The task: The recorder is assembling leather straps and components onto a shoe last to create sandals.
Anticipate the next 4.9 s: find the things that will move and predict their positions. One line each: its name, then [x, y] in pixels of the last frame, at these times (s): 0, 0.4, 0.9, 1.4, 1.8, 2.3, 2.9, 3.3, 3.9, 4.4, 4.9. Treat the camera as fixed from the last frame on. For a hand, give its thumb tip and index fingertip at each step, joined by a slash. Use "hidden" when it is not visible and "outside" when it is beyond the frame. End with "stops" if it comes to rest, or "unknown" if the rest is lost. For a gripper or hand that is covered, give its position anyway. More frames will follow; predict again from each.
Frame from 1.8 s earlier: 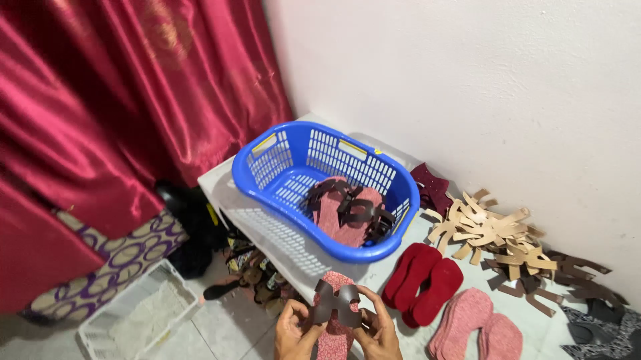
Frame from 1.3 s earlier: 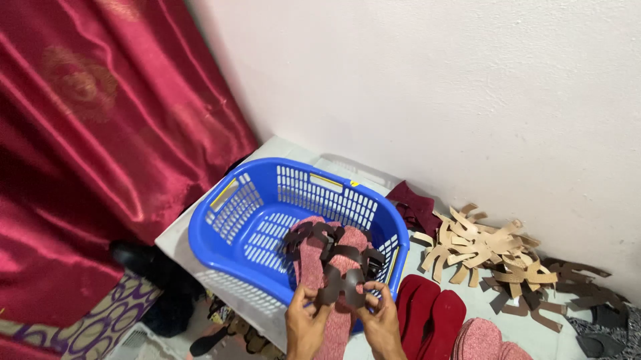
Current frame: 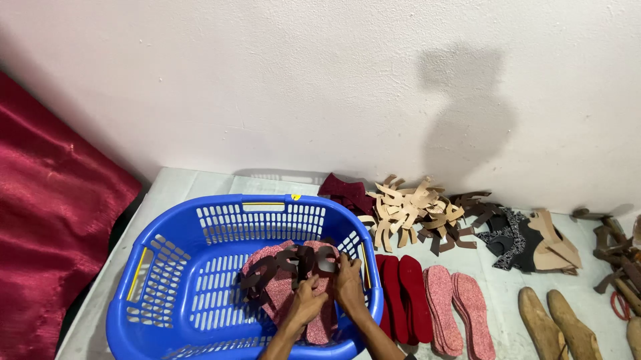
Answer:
pink sandal with dark brown strap: [317, 288] [321, 289] [331, 274] stops
pink speckled insole: [443, 308] [443, 308] [443, 308] [443, 308] [443, 308] [448, 311] [446, 309] [454, 312] [458, 352] [476, 347] [519, 344]
wooden shoe last: [541, 325] [541, 325] [541, 325] [541, 325] [541, 325] [541, 325] [541, 325] [541, 325] [541, 325] [541, 325] [555, 338]
left hand: [323, 295]/[316, 276] [324, 313]/[325, 295] outside/[376, 357] [430, 359]/[426, 349] [453, 332]/[443, 327] [455, 319]/[441, 311] [451, 318]/[431, 302] [441, 322]/[435, 315] [453, 358]/[447, 348] [476, 354]/[469, 342] [528, 348]/[516, 338]
right hand: [336, 273]/[340, 256] [339, 295]/[353, 266] outside/[433, 344] outside/[492, 348] [505, 339]/[503, 328] [465, 318]/[462, 309] [465, 318]/[465, 301] [491, 329]/[487, 306] outside outside [599, 356]/[596, 342]

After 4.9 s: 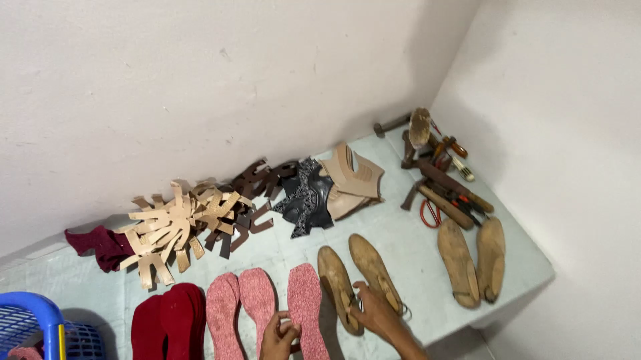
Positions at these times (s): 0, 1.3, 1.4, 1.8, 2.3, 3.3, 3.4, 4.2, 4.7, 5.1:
pink speckled insole: [306, 315] [298, 274] [299, 268] [293, 267] [292, 270] [271, 266] [256, 252] [257, 255] stops
wooden shoe last: [340, 288] [330, 252] [325, 250] [313, 257] [311, 258] [298, 262] [288, 258] [241, 262] [265, 277] [265, 281]
left hand: [297, 325]/[292, 316] [288, 286]/[281, 272] [289, 280]/[282, 264] [291, 276]/[286, 260] [291, 283]/[282, 257] [303, 291]/[268, 240] [294, 284]/[254, 238] [213, 271]/[188, 270] [228, 290]/[219, 256] [238, 305]/[212, 258]
right hand: [348, 307]/[354, 286] [327, 270]/[339, 227] [322, 272]/[333, 228] [314, 284]/[324, 238] [311, 285]/[323, 240] [302, 293]/[317, 245] [297, 298]/[310, 241] [313, 284]/[310, 267] [308, 273]/[305, 269] [310, 283]/[309, 277]

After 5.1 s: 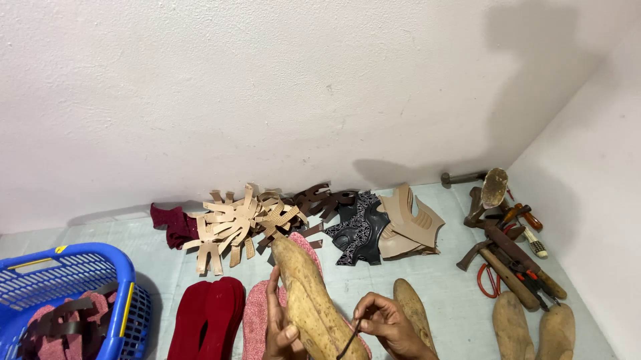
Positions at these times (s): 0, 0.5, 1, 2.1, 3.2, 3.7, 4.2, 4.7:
pink speckled insole: [319, 280] [326, 280] [346, 285] [303, 281] [301, 265] [323, 267] stops
wooden shoe last: [314, 303] [318, 314] [348, 325] [307, 302] [304, 288] [325, 302] [328, 309] [327, 311]
dark brown H-shaped leather strap: hidden hidden hidden [309, 199] [325, 229] [317, 286] [319, 299] [318, 302]
left hand: [299, 322]/[279, 267] [321, 352]/[294, 280] [353, 350]/[336, 297] [299, 307]/[303, 307] [298, 288]/[301, 287] [313, 301]/[315, 293] [317, 311]/[312, 301] [317, 311]/[312, 296]
right hand: [361, 321]/[361, 314] [373, 303]/[373, 296] [361, 305]/[361, 297] [310, 224]/[314, 222] [350, 236]/[347, 225] [340, 281]/[341, 272] [332, 283]/[344, 275] [329, 286]/[334, 281]

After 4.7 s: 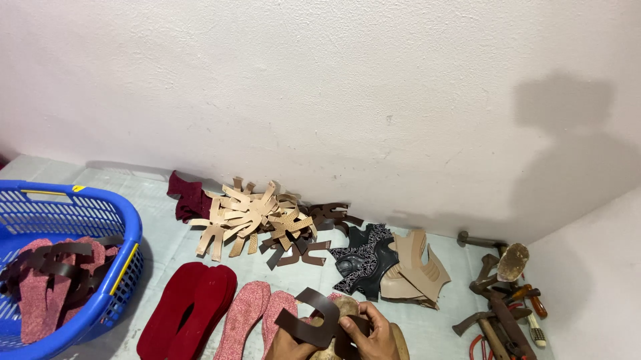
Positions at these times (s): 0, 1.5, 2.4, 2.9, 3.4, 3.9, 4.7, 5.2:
pink speckled insole: [338, 300] [347, 315] [346, 308] [346, 314] [344, 314] [339, 313] [334, 309] [332, 304]
wooden shoe last: [332, 342] [346, 349] [342, 346] [342, 351] [339, 352] [333, 353] [328, 350] [328, 348]
dark brown H-shaped leather strap: [327, 330] [338, 347] [337, 344] [342, 344] [345, 340] [344, 346] [337, 345] [333, 338]
left hand: [322, 339]/[319, 321] [326, 311]/[329, 310] [328, 314]/[336, 305] [345, 339]/[334, 315] [341, 331]/[336, 320] [336, 328]/[333, 320] [331, 323]/[329, 319] [330, 313]/[326, 311]
right hand: [343, 317]/[346, 314] [355, 338]/[360, 323] [347, 333]/[353, 319] [344, 336]/[352, 322] [348, 340]/[367, 308] [374, 320]/[372, 324] [354, 316]/[350, 313] [341, 344]/[347, 310]

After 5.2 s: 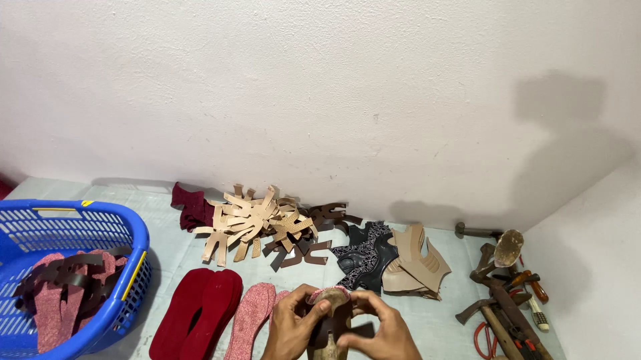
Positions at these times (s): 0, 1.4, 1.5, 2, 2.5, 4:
pink speckled insole: [330, 294] [303, 310] [306, 310] [316, 328] [311, 328] hidden
wooden shoe last: [329, 336] [317, 322] [319, 324] [316, 344] [314, 345] [323, 315]
dark brown H-shaped leather strap: [333, 325] [311, 307] [314, 312] [333, 346] [318, 344] [309, 310]
left hand: [328, 302]/[325, 302] [305, 289]/[302, 287] [304, 292]/[301, 289] [323, 347]/[319, 326] [316, 347]/[313, 328] [300, 291]/[301, 285]
right hand: [341, 331]/[345, 299] [325, 352]/[342, 309] [333, 344]/[345, 309] [363, 335]/[365, 328] [338, 334]/[338, 331] [338, 342]/[348, 291]

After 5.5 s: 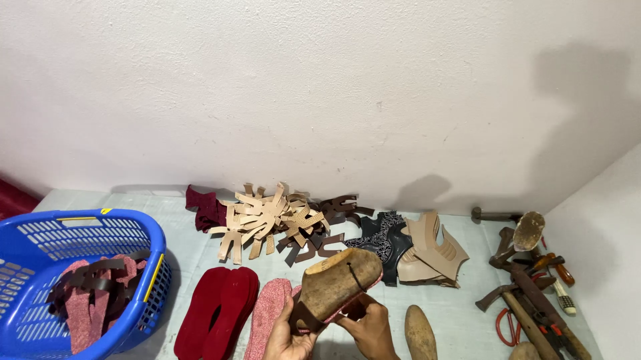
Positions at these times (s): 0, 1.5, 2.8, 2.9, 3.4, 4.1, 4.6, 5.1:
pink speckled insole: [330, 316] [296, 339] [335, 355] [340, 355] [341, 343] [358, 338] [358, 343] [368, 336]
wooden shoe last: [337, 286] [321, 326] [392, 350] [397, 352] [394, 337] [387, 319] [387, 319] hidden
dark brown H-shaped leather strap: [306, 318] [298, 310] [320, 328] [324, 327] [327, 320] [357, 328] [354, 335] [369, 315]
left hand: [286, 297]/[306, 296] [289, 294]/[288, 289] [314, 308]/[305, 300] [318, 309]/[301, 301] [321, 301]/[305, 298] [351, 306]/[340, 299] [343, 293]/[353, 303] [332, 290]/[337, 293]
right hand: [334, 315]/[342, 306] [344, 345]/[352, 299] unknown

